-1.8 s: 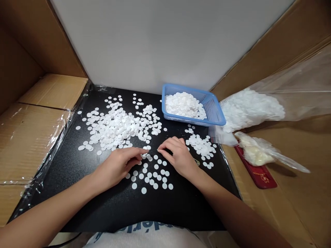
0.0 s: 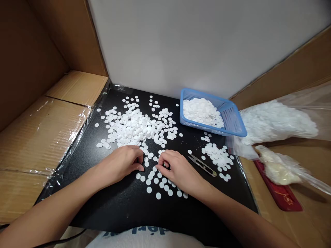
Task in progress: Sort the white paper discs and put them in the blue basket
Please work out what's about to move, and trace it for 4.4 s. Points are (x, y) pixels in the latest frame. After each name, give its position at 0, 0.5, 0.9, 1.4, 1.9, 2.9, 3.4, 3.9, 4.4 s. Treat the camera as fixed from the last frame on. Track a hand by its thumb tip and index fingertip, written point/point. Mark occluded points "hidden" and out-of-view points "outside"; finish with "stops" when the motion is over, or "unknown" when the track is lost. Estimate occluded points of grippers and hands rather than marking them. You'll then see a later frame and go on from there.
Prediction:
left hand: (141, 165)/(140, 165) (145, 158)/(144, 160) (142, 157)/(143, 161) (140, 153)/(141, 159) (133, 155)/(132, 157) (145, 188)/(149, 167) (144, 191)/(150, 177) (154, 189)/(163, 168) (149, 181)/(158, 165)
right hand: (158, 164)/(161, 169) (156, 159)/(157, 159) (156, 159)/(157, 161) (152, 156)/(151, 158) (155, 161)/(155, 165) (155, 154)/(154, 157) (154, 155)/(154, 156) (167, 168)/(172, 172) (161, 168)/(159, 169)

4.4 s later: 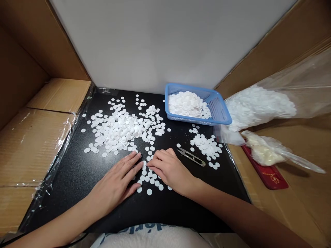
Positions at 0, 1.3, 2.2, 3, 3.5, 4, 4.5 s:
metal thread snips: (192, 157) (196, 146) (196, 145) (192, 150) (218, 138) (203, 155) (205, 155)
white paper disc: hidden (184, 145) (190, 142) (188, 147) stops
left hand: (138, 181)/(146, 164) (194, 148)/(185, 144) (200, 143)/(192, 144) (198, 150)/(193, 151) (194, 150)/(194, 150) (192, 149)/(193, 151) (198, 154)/(195, 151)
right hand: (150, 166)/(148, 168) (192, 147)/(199, 146) (198, 144)/(190, 140) (196, 148)/(189, 145) (212, 134)/(207, 126) (190, 149)/(190, 152) (192, 148)/(191, 152)

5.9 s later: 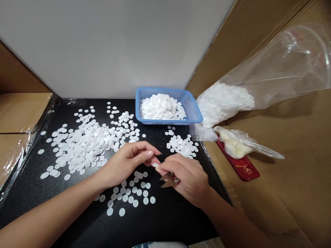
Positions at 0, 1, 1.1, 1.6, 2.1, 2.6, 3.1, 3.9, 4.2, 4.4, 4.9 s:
metal thread snips: (171, 180) (141, 179) (141, 179) (151, 182) (159, 170) (159, 181) stops
left hand: (155, 148)/(158, 156) (114, 228)/(122, 193) (116, 240)/(124, 197) (116, 247)/(124, 197) (123, 242)/(132, 191) (93, 205)/(105, 191) (104, 216)/(112, 192) (103, 182)/(103, 189) (94, 179)/(96, 180) (82, 190)/(91, 184) (99, 228)/(108, 201)
right hand: (166, 161)/(162, 168) (139, 175)/(137, 177) (139, 177)/(140, 180) (148, 177)/(146, 178) (160, 171)/(152, 157) (136, 178)/(132, 177) (154, 157)/(159, 161) (127, 180)/(127, 181) (121, 176)/(116, 179) (118, 181)/(107, 177) (113, 184)/(109, 181)

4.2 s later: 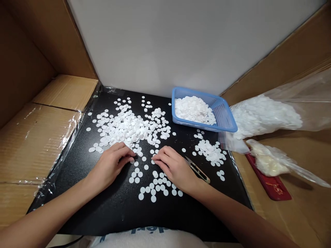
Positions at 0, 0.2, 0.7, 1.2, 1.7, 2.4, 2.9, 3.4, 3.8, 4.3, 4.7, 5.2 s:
white paper disc: hidden hidden hidden hidden hidden (141, 153) (159, 156) (161, 157) hidden hidden hidden hidden
left hand: (132, 157)/(134, 159) (126, 164)/(131, 161) (136, 199)/(143, 179) (133, 161)/(143, 153) (137, 153)/(138, 156) (139, 150)/(141, 154) (162, 156)/(162, 157) (145, 148)/(147, 153) (135, 145)/(138, 149) (141, 153)/(141, 154) (136, 149)/(136, 151) (127, 164)/(131, 166)
right hand: (156, 161)/(151, 162) (153, 164)/(144, 159) (149, 165)/(145, 163) (155, 159)/(148, 161) (159, 151)/(155, 154) (160, 151)/(158, 154) (159, 156)/(161, 157) (167, 159)/(162, 164) (192, 139)/(191, 143) (175, 149)/(172, 151) (155, 165)/(153, 168) (153, 153)/(148, 153)

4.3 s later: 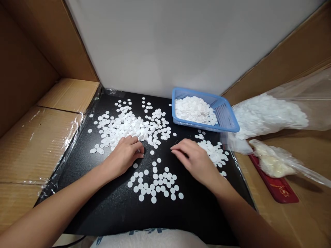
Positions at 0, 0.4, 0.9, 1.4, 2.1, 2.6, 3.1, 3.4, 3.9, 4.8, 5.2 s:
handful of white paper discs: (155, 184) (155, 184) (155, 184) (155, 184) (161, 187) (155, 189) (160, 190) (150, 190) (146, 172) (194, 101) hidden
left hand: (141, 153)/(141, 155) (137, 149)/(136, 152) (127, 165)/(131, 166) (139, 194)/(148, 177) (155, 194)/(161, 164) (155, 183)/(157, 163) (161, 179)/(169, 171) (135, 166)/(144, 164) (132, 167)/(146, 161) (143, 188)/(156, 178) (150, 180)/(157, 178)
right hand: (175, 149)/(172, 151) (155, 165)/(153, 169) (153, 153)/(148, 153) (158, 161)/(157, 165) (158, 215)/(162, 164) (144, 214)/(155, 168) (145, 196)/(153, 173) (134, 213)/(143, 171) (137, 172)/(137, 170) (187, 93)/(188, 99) (165, 157)/(164, 154)

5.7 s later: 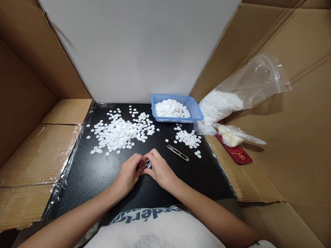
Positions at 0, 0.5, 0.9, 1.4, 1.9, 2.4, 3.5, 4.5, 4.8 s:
small bunch of white paper discs: (148, 164) (153, 165) (152, 165) (165, 157) (172, 102) hidden hidden hidden hidden
large pile of white paper discs: (120, 132) (120, 132) (120, 132) (120, 132) (120, 132) (120, 132) (115, 139) (117, 133) (116, 136)
left hand: (144, 165)/(145, 166) (130, 168)/(134, 161) (136, 171)/(142, 160) (160, 204)/(169, 179) (195, 220)/(204, 204) (160, 168)/(167, 169) (127, 122)/(133, 120) (126, 116)/(130, 113) (128, 136)/(133, 125)
right hand: (142, 171)/(143, 164) (152, 166)/(148, 170) (152, 168)/(149, 170) (169, 152)/(165, 157) (165, 99)/(167, 94) (143, 109)/(140, 110) (127, 125)/(132, 117) (136, 115)/(134, 111) (132, 126)/(132, 121)

